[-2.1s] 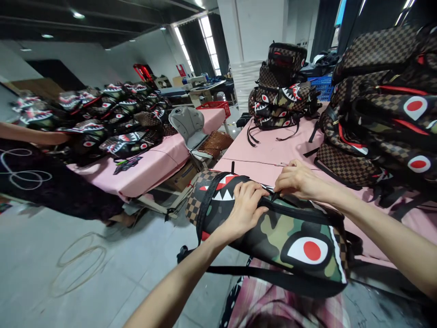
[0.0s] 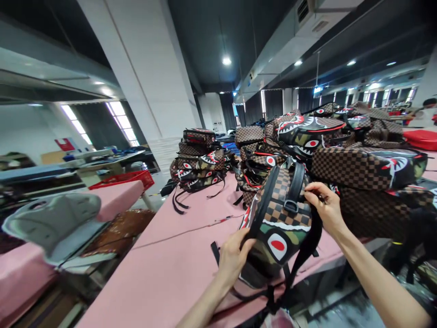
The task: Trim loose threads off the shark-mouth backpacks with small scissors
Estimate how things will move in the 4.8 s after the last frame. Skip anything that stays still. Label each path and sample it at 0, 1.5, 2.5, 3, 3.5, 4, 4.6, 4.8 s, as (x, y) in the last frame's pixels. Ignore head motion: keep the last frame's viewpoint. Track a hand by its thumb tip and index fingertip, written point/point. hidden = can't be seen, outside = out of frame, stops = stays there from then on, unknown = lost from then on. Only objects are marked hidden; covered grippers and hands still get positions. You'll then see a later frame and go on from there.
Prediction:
checkered camouflage shark-mouth backpack: (280, 228) (267, 235) (261, 241) (261, 245) (261, 247) (261, 247) (272, 245) (277, 245)
small black thread scissors: (321, 197) (311, 189) (309, 213) (307, 215) (309, 215) (310, 215) (309, 215) hidden
left hand: (250, 240)/(251, 234) (246, 179)/(237, 194) (283, 222)/(281, 208) (286, 226)/(283, 211) (287, 226)/(284, 213) (291, 226)/(289, 214) (289, 220)/(289, 209) (291, 219)/(290, 208)
right hand: (303, 194)/(304, 193) (305, 191)/(303, 191) (307, 215)/(305, 213) (305, 215)/(303, 215) (305, 216)/(303, 215) (307, 213)/(303, 217) (312, 218)/(310, 214) (310, 217)/(307, 213)

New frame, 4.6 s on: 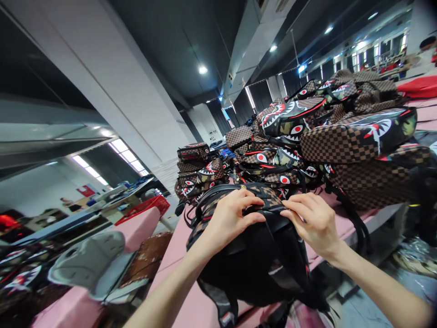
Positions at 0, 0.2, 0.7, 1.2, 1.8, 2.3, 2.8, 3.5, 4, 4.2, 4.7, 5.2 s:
checkered camouflage shark-mouth backpack: (249, 246) (254, 245) (257, 249) (258, 248) (249, 247) (235, 254) (228, 249) (225, 260) (227, 266) (232, 262) (244, 263) (243, 254)
small black thread scissors: (283, 208) hidden hidden hidden (287, 210) (258, 195) (252, 199) (224, 199) hidden hidden hidden hidden
left hand: (265, 217)/(264, 206) (266, 216)/(265, 205) (269, 217)/(268, 209) (267, 206)/(266, 214) (238, 242)/(232, 222) (260, 260)/(241, 226) (264, 266)/(230, 212) (253, 273)/(232, 227) (246, 306)/(238, 250) (245, 295)/(246, 254) (267, 301)/(269, 261) (262, 283)/(277, 261)
right hand: (287, 210)/(284, 207) (284, 210)/(281, 207) (284, 212)/(282, 210) (286, 215)/(284, 214) (274, 210)/(275, 202) (241, 203)/(243, 192) (240, 207)/(244, 197) (225, 208)/(215, 214) (215, 206)/(226, 204) (214, 205)/(226, 203) (240, 208)/(245, 209) (237, 201)/(243, 205)

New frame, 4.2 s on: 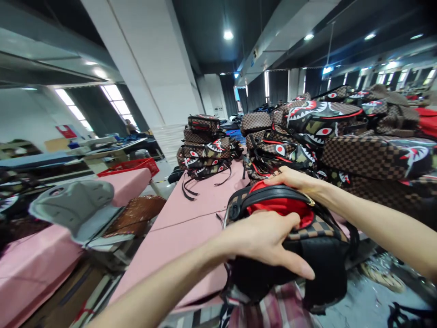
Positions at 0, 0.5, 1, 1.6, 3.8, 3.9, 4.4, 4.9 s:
checkered camouflage shark-mouth backpack: (287, 246) (298, 250) (299, 241) (278, 228) (285, 314) (279, 319) (265, 273) (262, 273)
small black thread scissors: hidden hidden hidden (323, 204) hidden (290, 204) (284, 253) (276, 254)
left hand: (314, 281)/(298, 241) (339, 291)/(317, 253) (332, 274)/(337, 256) (274, 184)/(262, 198) (246, 200)/(257, 193) (245, 208)/(256, 206) (238, 263)/(260, 263) unknown
right hand: (263, 186)/(273, 187) (292, 195)/(291, 197) (287, 188)/(289, 194) (312, 202)/(313, 211) unknown

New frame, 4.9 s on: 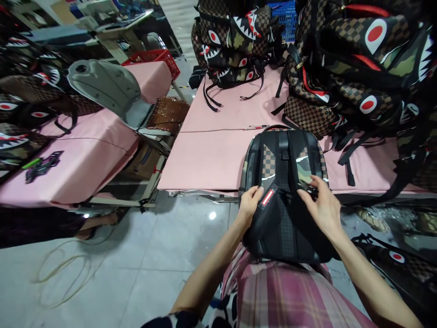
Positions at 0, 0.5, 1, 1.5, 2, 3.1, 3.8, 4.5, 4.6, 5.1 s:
small black thread scissors: (307, 189) (266, 194) (290, 217) (290, 199) (287, 199) (275, 182) (270, 176) stops
right hand: (304, 190)/(312, 177) (271, 193)/(265, 193) (281, 215)/(286, 219) (285, 198)/(285, 194) (281, 200)/(281, 195) (280, 184)/(278, 179) (272, 180)/(267, 177) stops

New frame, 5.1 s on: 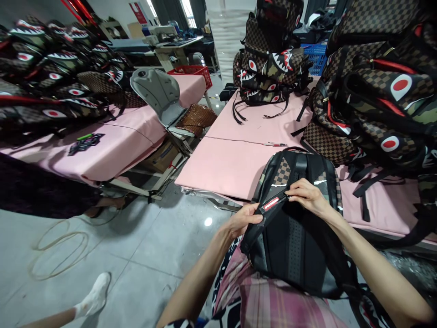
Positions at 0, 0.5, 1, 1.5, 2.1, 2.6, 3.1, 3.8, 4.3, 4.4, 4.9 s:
checkered camouflage shark-mouth backpack: (297, 224) (298, 225) (297, 223) (296, 222) (295, 222) (296, 223) (297, 218) (296, 220) (300, 223) (301, 222) (299, 195)
small black thread scissors: (287, 196) (282, 203) (276, 210) (302, 222) (306, 222) (324, 223) (372, 253) (364, 246) (367, 240) (375, 219) (356, 184)
left hand: (264, 221)/(273, 210) (265, 221)/(273, 210) (278, 227)/(281, 212) (297, 228)/(295, 216) (299, 220)/(301, 216) (267, 209)/(269, 203) (206, 228)/(206, 223) (262, 227)/(263, 224) (259, 208)/(257, 207) (257, 190)/(254, 191) (312, 138)/(314, 130)
right hand: (290, 199)/(284, 195) (287, 201)/(281, 197) (285, 211)/(279, 206) (309, 231)/(306, 220) (309, 228)/(309, 218) (325, 228)/(325, 221) (358, 244)/(353, 239) (347, 243)/(344, 238) (347, 230)/(345, 229) (351, 212)/(348, 212) (343, 183)/(344, 192)

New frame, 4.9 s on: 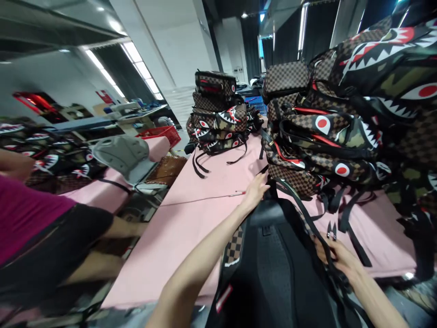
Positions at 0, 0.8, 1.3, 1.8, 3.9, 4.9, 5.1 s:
checkered camouflage shark-mouth backpack: (277, 269) (281, 271) (286, 272) (285, 285) (282, 292) stops
small black thread scissors: (331, 232) (332, 224) (341, 227) (343, 229) (351, 254) (238, 269) (234, 267)
left hand: (268, 187)/(268, 176) (285, 178)/(283, 185) (286, 178)/(285, 185) (287, 179)/(283, 187) (220, 235)/(222, 228) (229, 276)/(233, 275) (229, 276)/(233, 273)
right hand: (317, 238)/(325, 246) (322, 225)/(317, 229) (330, 226)/(324, 238) (333, 223)/(325, 240) (344, 252)/(346, 240) (243, 270)/(245, 271) (241, 269)/(241, 272)

